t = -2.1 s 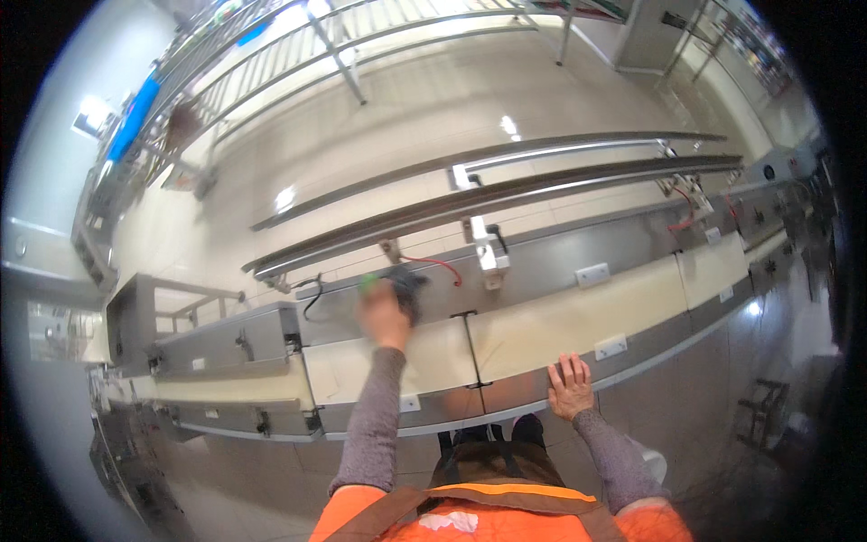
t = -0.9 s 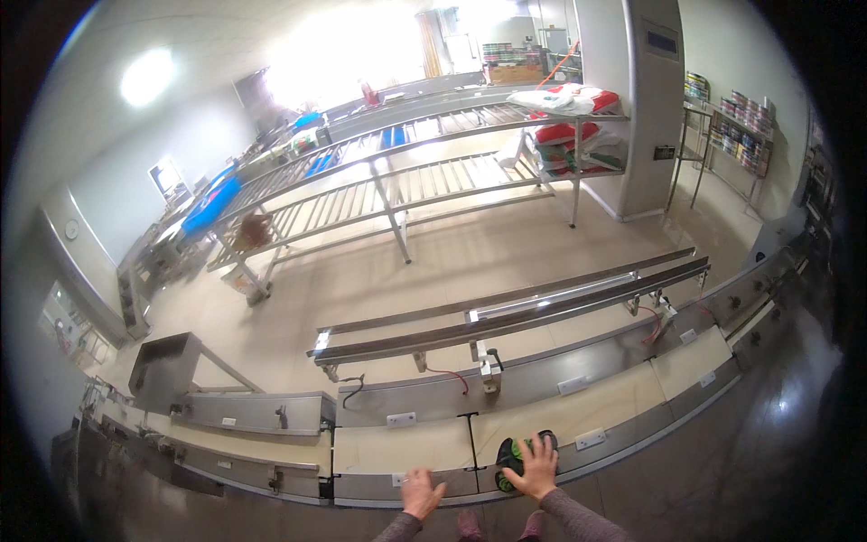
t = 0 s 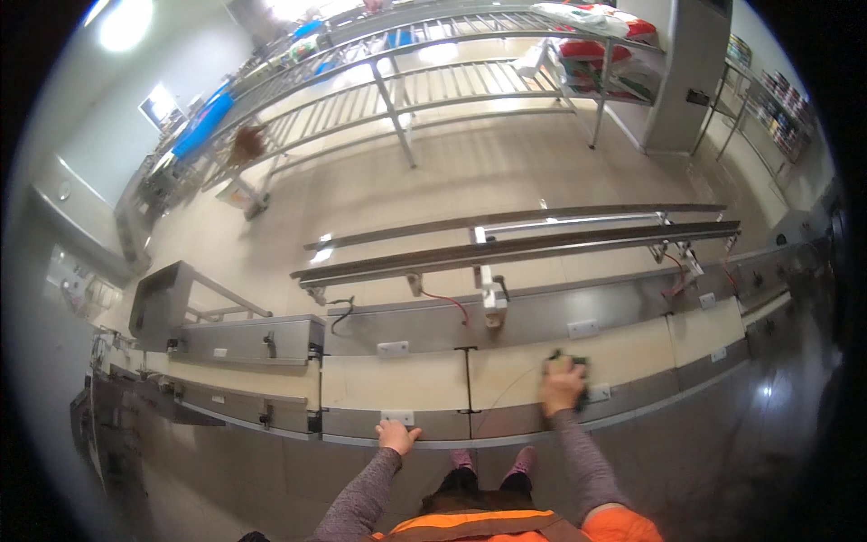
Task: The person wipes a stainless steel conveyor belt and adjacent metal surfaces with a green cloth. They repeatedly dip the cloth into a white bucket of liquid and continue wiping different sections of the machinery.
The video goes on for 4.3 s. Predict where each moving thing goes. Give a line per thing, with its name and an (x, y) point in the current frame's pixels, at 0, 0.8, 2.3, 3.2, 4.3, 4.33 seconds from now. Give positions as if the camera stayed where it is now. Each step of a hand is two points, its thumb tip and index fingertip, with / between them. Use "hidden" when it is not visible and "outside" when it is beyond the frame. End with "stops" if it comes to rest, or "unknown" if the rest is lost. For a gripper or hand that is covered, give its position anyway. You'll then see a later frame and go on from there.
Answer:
green and dark gray cloth: (565, 378) (592, 358) (625, 329) (563, 300) (520, 364) (516, 363)
left hand: (420, 430)/(396, 427) (407, 435)/(382, 432) (402, 433)/(379, 432) (409, 437)/(385, 438) (424, 430)/(397, 431) (424, 429)/(398, 431)
right hand: (550, 373)/(555, 362) (575, 359)/(579, 347) (616, 326)/(619, 319) (553, 298)/(553, 291) (511, 387)/(511, 356) (506, 387)/(504, 357)

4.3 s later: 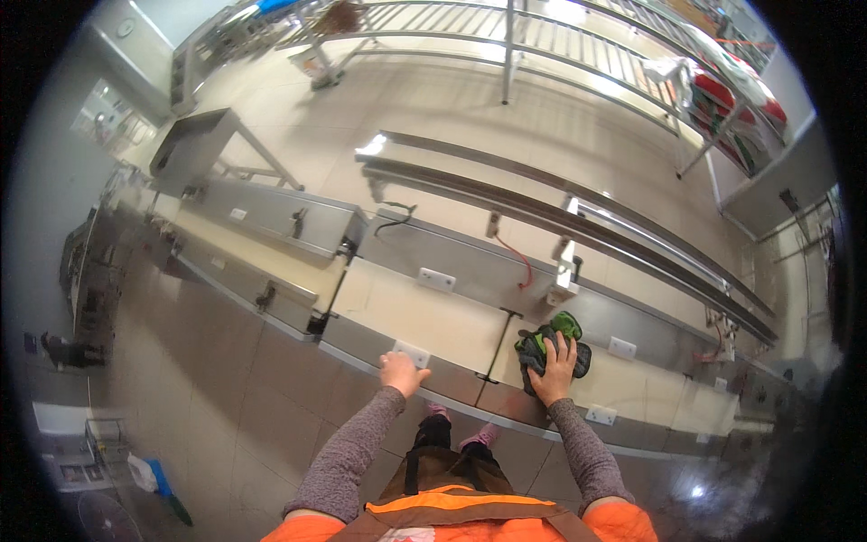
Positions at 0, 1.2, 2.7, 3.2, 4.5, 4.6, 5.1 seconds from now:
green and dark gray cloth: (551, 351) (399, 325) (354, 290) (314, 282) (359, 160) (338, 154) (483, 158)
left hand: (430, 373)/(402, 363) (327, 351)/(339, 358) (335, 350)/(346, 357) stops
right hand: (530, 369)/(545, 340) (404, 350)/(385, 332) (365, 304)/(354, 280) (319, 305)/(307, 280) (359, 165)/(356, 155) (348, 153)/(344, 140) (478, 163)/(477, 150)

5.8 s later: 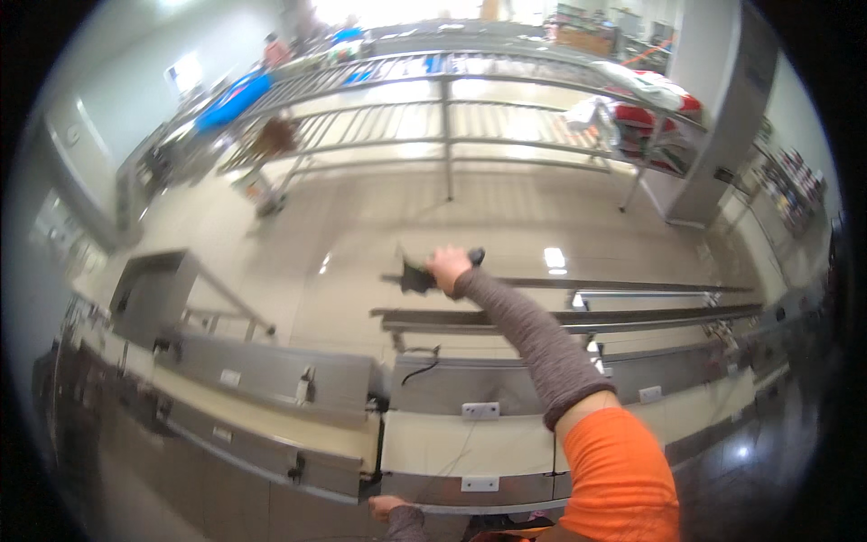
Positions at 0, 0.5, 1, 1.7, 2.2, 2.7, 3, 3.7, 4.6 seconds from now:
green and dark gray cloth: (433, 271) (584, 284) (667, 286) (684, 288) (748, 297) (753, 317) (730, 313) (534, 319) (543, 357)
left hand: (380, 498)/(382, 504) (396, 461)/(381, 462) (501, 445)/(478, 436) (656, 359)/(659, 325) (573, 476)/(554, 462) (547, 521)/(520, 520) (537, 526)/(514, 528) (537, 508)/(516, 511) (542, 494)/(507, 508)
right hand: (439, 277)/(435, 261) (584, 287)/(575, 275) (667, 288)/(662, 279) (687, 289)/(683, 281) (749, 295)/(746, 288) (757, 311)/(751, 305) (735, 313)/(728, 308) (536, 317)/(529, 306) (547, 350)/(531, 342)

